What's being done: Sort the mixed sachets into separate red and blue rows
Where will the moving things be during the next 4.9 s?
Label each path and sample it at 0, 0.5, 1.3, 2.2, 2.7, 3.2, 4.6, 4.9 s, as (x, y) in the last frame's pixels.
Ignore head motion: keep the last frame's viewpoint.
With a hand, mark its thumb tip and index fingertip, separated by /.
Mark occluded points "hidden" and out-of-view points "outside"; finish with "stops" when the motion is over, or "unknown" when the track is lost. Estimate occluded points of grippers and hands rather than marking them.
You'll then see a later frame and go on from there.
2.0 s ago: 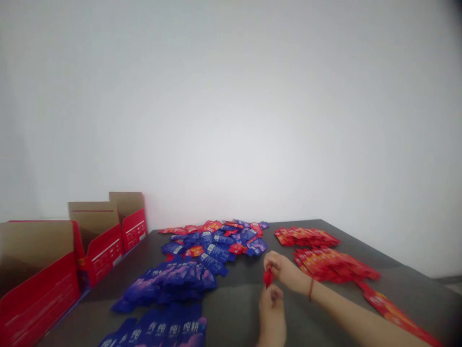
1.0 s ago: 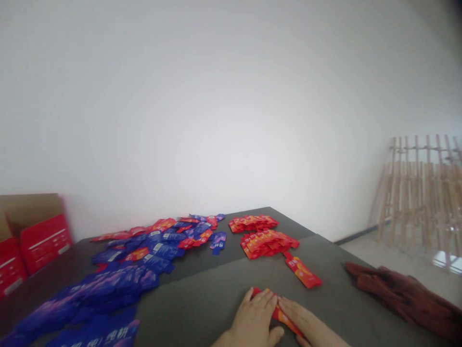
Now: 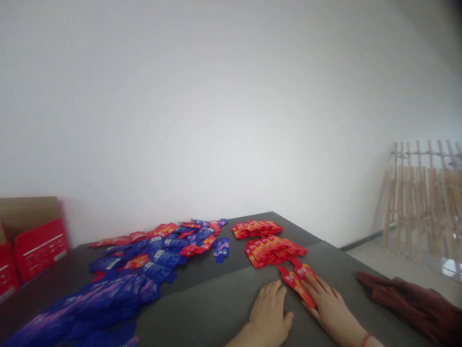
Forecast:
blue sachet: (222, 249) (222, 249) (224, 246) (226, 273) outside outside outside outside
left hand: (293, 315)/(286, 289) (301, 316)/(297, 290) (231, 257)/(224, 243) (210, 262)/(211, 263) (88, 346)/(109, 341) outside outside outside
right hand: (306, 301)/(300, 283) (319, 299)/(306, 275) (260, 285)/(251, 268) (219, 281)/(215, 279) outside/(139, 342) outside outside outside

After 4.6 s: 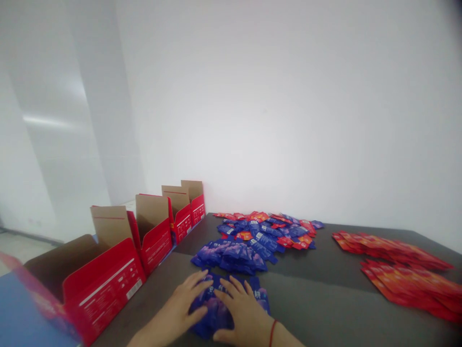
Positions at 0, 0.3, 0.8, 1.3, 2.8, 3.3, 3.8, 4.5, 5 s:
blue sachet: hidden hidden (263, 249) (269, 240) (308, 319) (308, 311) (208, 302) hidden hidden
blue sachet: hidden hidden hidden hidden hidden hidden hidden (258, 245) (273, 251)
left hand: (202, 310)/(211, 286) (207, 331)/(217, 286) (211, 323)/(223, 293) unknown
right hand: (214, 343)/(212, 294) (211, 341)/(210, 294) (271, 261)/(265, 247) (270, 245)/(272, 241) outside/(308, 312) (316, 330)/(298, 312) (215, 312)/(210, 294) (272, 254)/(263, 242) (288, 247)/(278, 247)

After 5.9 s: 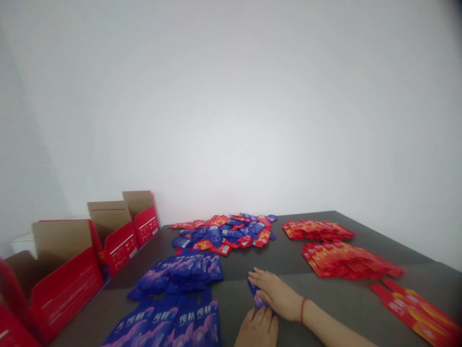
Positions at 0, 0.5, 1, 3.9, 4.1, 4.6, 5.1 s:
blue sachet: hidden hidden hidden (247, 270) (253, 276) (256, 269) (274, 270)
blue sachet: hidden hidden hidden hidden (241, 249) (244, 272) (257, 289)
left hand: (275, 335)/(276, 318) (276, 334)/(275, 313) (267, 333)/(266, 319) unknown
right hand: (258, 293)/(247, 280) (264, 298)/(256, 279) (264, 292)/(264, 271) (249, 257)/(244, 261) (258, 265)/(253, 261) (256, 287)/(248, 282) (286, 272)/(276, 268)

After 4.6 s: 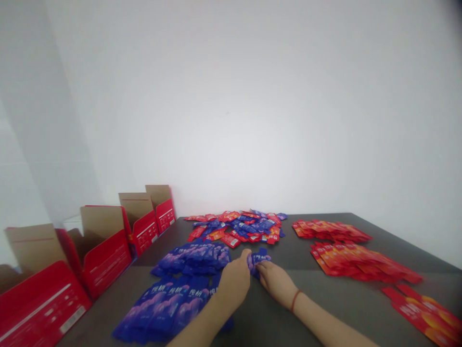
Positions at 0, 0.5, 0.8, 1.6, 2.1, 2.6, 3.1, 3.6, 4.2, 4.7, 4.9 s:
blue sachet: (263, 260) (280, 263) (287, 281) (300, 325) (291, 314) (166, 315) (152, 317) (154, 317) hidden hidden hidden
blue sachet: (252, 262) (263, 278) (266, 281) (264, 284) (264, 284) (264, 284) (264, 284) (264, 284) (259, 276) (267, 300) (269, 304)
left hand: (244, 267)/(250, 255) (264, 313)/(275, 282) (274, 298)/(274, 271) (305, 346)/(299, 343) (238, 318)/(236, 330) (162, 293)/(171, 294) (157, 290)/(161, 289) (152, 302)/(161, 295) (148, 297)/(158, 291) (252, 335)/(264, 312) outside/(284, 314)
right hand: (262, 277)/(255, 272) (292, 266)/(283, 261) (298, 278)/(290, 279) (307, 313)/(300, 318) (293, 303)/(288, 311) (184, 309)/(174, 294) (163, 313)/(157, 296) (214, 292)/(207, 276) (267, 279)/(259, 273) (269, 291)/(266, 301) (275, 295)/(269, 280)

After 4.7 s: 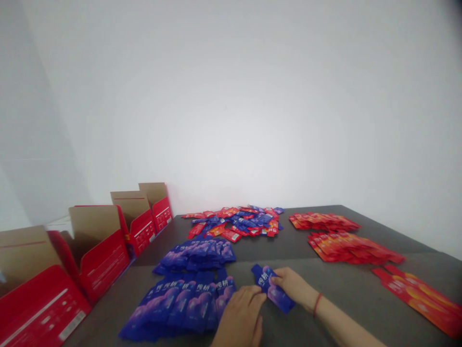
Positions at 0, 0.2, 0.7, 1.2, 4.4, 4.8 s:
left hand: (261, 322)/(271, 299) outside/(288, 300) outside/(293, 309) (201, 276)/(210, 269) unknown
right hand: (273, 280)/(270, 289) (279, 283)/(271, 270) (306, 332)/(286, 306) (281, 302)/(268, 295) (259, 250)/(253, 253) (260, 247)/(256, 242)

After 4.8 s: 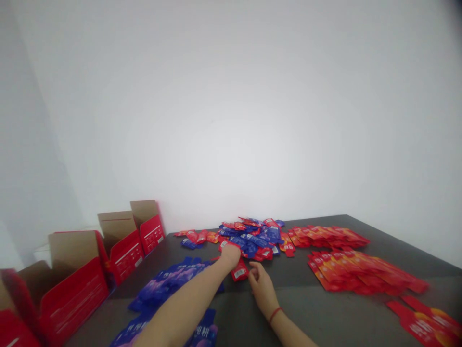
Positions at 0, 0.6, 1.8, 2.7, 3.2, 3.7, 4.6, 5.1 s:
red sachet: hidden (260, 297) outside (421, 344) (412, 339) stops
red sachet: (239, 271) (239, 271) (239, 271) (239, 271) (241, 276) (244, 273) outside outside
right hand: (252, 272)/(248, 266) (260, 272)/(265, 285) outside/(384, 335) outside/(388, 328) (253, 282)/(244, 269) (251, 276)/(245, 277) outside (329, 344)/(323, 346)

